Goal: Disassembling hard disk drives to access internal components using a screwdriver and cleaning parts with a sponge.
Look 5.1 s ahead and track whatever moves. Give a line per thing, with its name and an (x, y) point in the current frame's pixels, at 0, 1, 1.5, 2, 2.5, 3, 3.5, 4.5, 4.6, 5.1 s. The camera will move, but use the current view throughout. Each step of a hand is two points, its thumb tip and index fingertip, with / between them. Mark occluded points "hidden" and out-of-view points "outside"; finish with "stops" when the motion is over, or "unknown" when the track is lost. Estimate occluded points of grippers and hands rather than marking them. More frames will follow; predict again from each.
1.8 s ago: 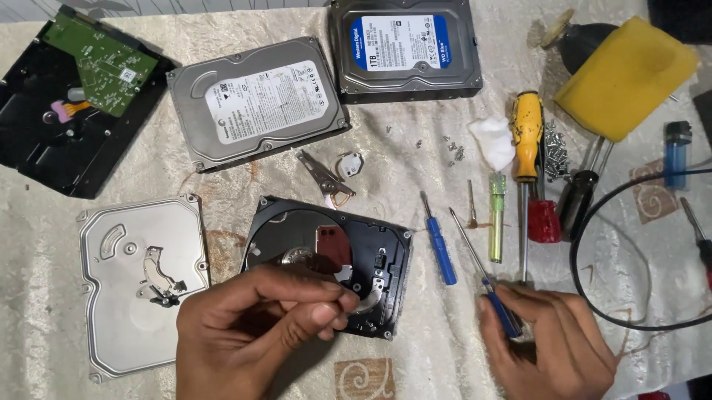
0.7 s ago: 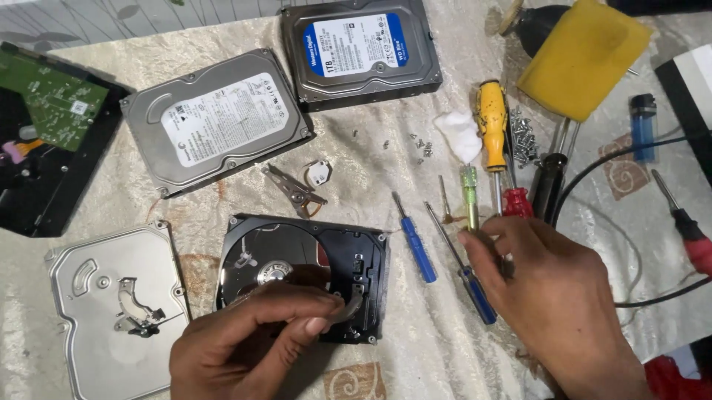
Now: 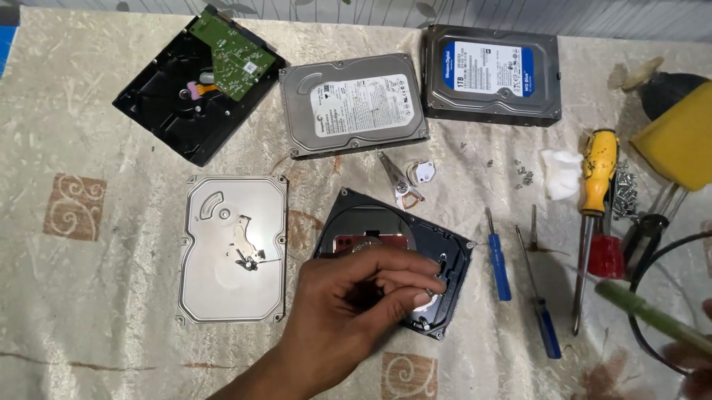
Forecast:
green metal precision screwdriver: (651, 314) (527, 354) (531, 350) (512, 341) (495, 300) (482, 292) (478, 295) (484, 311) (472, 323) (465, 307)
left hand: (429, 296)/(432, 270) (439, 310)/(440, 290) (431, 305)/(439, 294) (436, 303)/(438, 306) (438, 295)/(449, 285) (415, 297)/(452, 275) (400, 299)/(443, 288) (384, 304)/(440, 297) (383, 302)/(442, 293) (381, 303)/(444, 285)
right hand: (685, 314)/(660, 351) (577, 360)/(532, 332) (556, 334)/(501, 317) (511, 356)/(508, 333) (489, 303)/(487, 283) (466, 294)/(478, 278) (467, 300)/(479, 276) (465, 325)/(475, 303) (441, 325)/(476, 318) (480, 314)/(469, 284)

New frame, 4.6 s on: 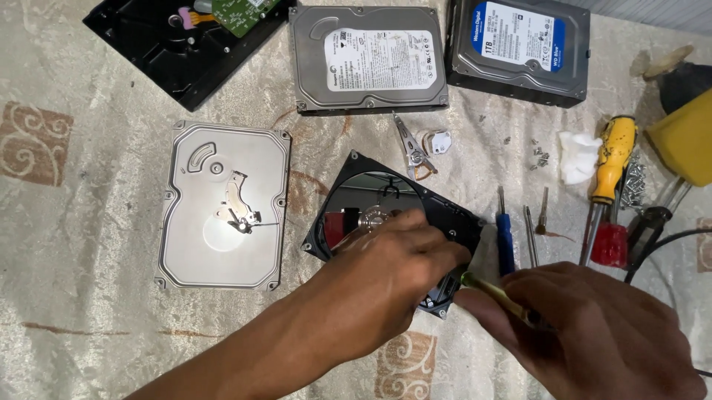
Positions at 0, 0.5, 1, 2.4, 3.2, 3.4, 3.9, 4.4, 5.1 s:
green metal precision screwdriver: (501, 299) (502, 281) (498, 281) (519, 286) (513, 291) (509, 282) (505, 286) (533, 278) (607, 259)
open black hard drive with exposed platter: (394, 231) (394, 231) (394, 231) (394, 231) (394, 234) (394, 232) (392, 232) (428, 233) (414, 238)
left hand: (395, 274)/(460, 268) (392, 275)/(462, 260) (390, 275)/(451, 268) (483, 271)/(496, 285) (424, 272)/(431, 277) (429, 274)/(435, 271) (421, 269)/(409, 279) (451, 283)/(478, 231) (435, 318)/(495, 198)
right hand: (460, 300)/(497, 295) (511, 290)/(497, 259) (511, 295)/(509, 269) (499, 290)/(510, 274) (485, 306)/(483, 287) (481, 291)/(490, 288) (489, 276)/(483, 291) (541, 278)/(536, 265) (681, 245)/(644, 246)

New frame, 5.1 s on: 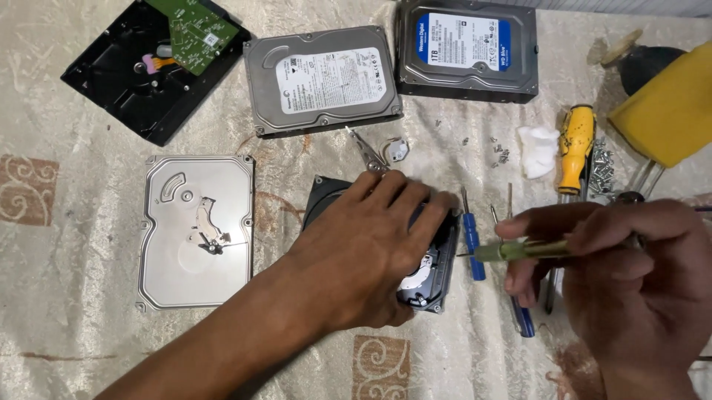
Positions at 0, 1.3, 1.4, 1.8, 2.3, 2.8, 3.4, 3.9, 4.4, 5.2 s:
green metal precision screwdriver: (545, 249) (666, 184) (658, 184) (645, 184) (625, 193) (529, 269) (554, 285) (597, 319) (514, 291) (498, 292)
left hand: (407, 321)/(449, 198) (490, 140)/(476, 132) (495, 143)/(475, 128) (500, 155)/(466, 131) (464, 157)/(470, 159) (402, 271)/(407, 263) (404, 280)/(406, 262) (403, 282)/(409, 270) (384, 269)/(402, 254) (392, 269)/(400, 256)
right hand: (607, 229)/(578, 234) (646, 164)/(629, 171) (639, 164)/(618, 172) (624, 170)/(616, 171) (610, 178)/(611, 175) (523, 266)/(529, 252) (525, 280)/(526, 268) (550, 302)/(530, 286) (502, 299)/(511, 292) (483, 293)/(491, 294)

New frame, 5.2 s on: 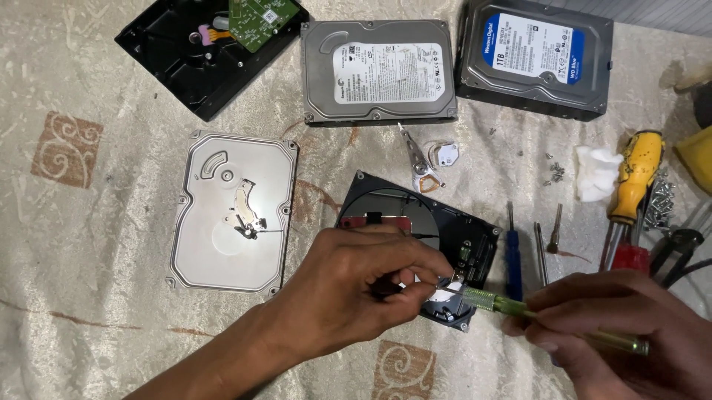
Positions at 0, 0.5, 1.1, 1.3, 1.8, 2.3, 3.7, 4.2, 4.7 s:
green metal precision screwdriver: (551, 320) (532, 335) (520, 333) (521, 335) (521, 334) (516, 333) (495, 333) (483, 323) (517, 321)
left hand: (437, 280)/(450, 269) (434, 284)/(453, 276) (431, 295)/(440, 297) (425, 299)/(445, 291) (428, 304)/(445, 293) (423, 296)/(444, 283) (422, 300)/(433, 295) (401, 307)/(424, 303) (401, 300)/(420, 295)
right hand: (533, 319)/(543, 321) (521, 358)/(490, 342) (516, 354)/(483, 333) (512, 353)/(482, 341) (515, 355)/(483, 337) (510, 355)/(477, 340) (463, 327)/(469, 332) (458, 330)/(464, 315) (496, 344)/(482, 333)

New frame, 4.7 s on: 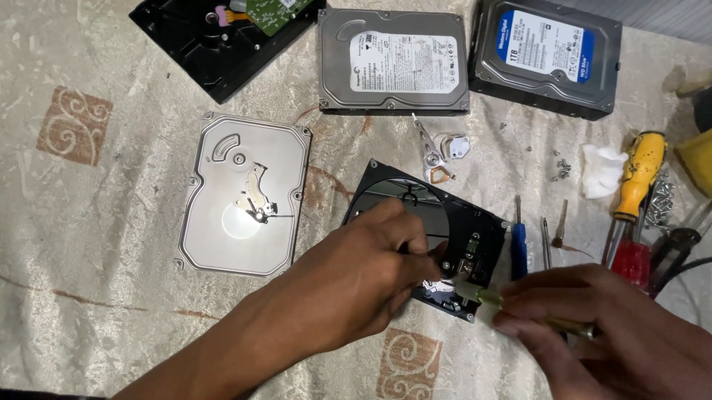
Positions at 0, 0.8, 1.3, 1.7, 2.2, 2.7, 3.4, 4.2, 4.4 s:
green metal precision screwdriver: (525, 310) (455, 290) (468, 301) (473, 290) (481, 275) (488, 259) (470, 265) (469, 280) (470, 282)
open black hard drive with exposed platter: (423, 239) (414, 234) (420, 234) (423, 237) (423, 237) (417, 242) (406, 226) stops
left hand: (411, 288)/(430, 283) (386, 270)/(387, 274) (391, 284)/(402, 276) (396, 282)/(418, 260) (393, 278)/(420, 235) (404, 303)/(443, 195) (413, 289)/(415, 160) stops
right hand: (504, 332)/(489, 322) (431, 288)/(433, 275) (452, 293)/(448, 278) (454, 299)/(449, 293) (456, 298)/(455, 293) (474, 261)/(473, 252) (449, 261)/(453, 253) (445, 268)/(444, 257) (448, 270)/(445, 259)

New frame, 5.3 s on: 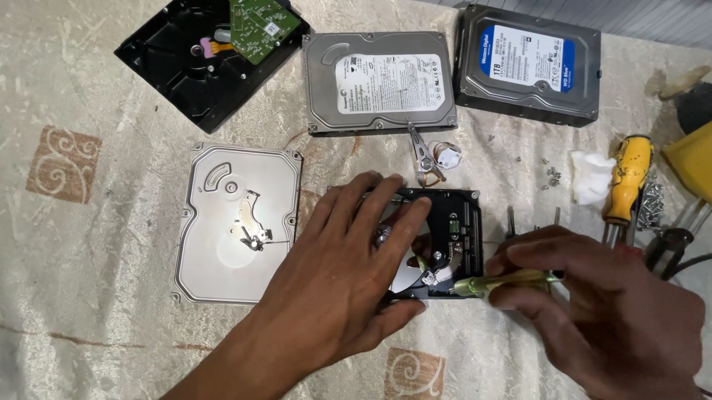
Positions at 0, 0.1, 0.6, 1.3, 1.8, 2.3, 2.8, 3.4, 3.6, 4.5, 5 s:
green metal precision screwdriver: (506, 282) (496, 281) (483, 278) (464, 284) (520, 282) (680, 207) (684, 210) (683, 203) (677, 204) outside outside
left hand: (419, 304)/(424, 203) (419, 302)/(423, 202) (419, 302)/(421, 202) (419, 304)/(421, 211) (419, 281)/(431, 235) (416, 299)/(407, 297) (459, 272)/(437, 293) (441, 299)/(464, 286) (435, 299)/(456, 275) (541, 152)/(524, 149) (512, 134)/(512, 132)
right hand: (502, 301)/(506, 258) (486, 297)/(482, 271) (473, 292)/(468, 268) (458, 309)/(468, 271) (518, 289)/(491, 267) outside (681, 217)/outside (675, 207)/outside (671, 209)/outside (711, 147)/outside outside

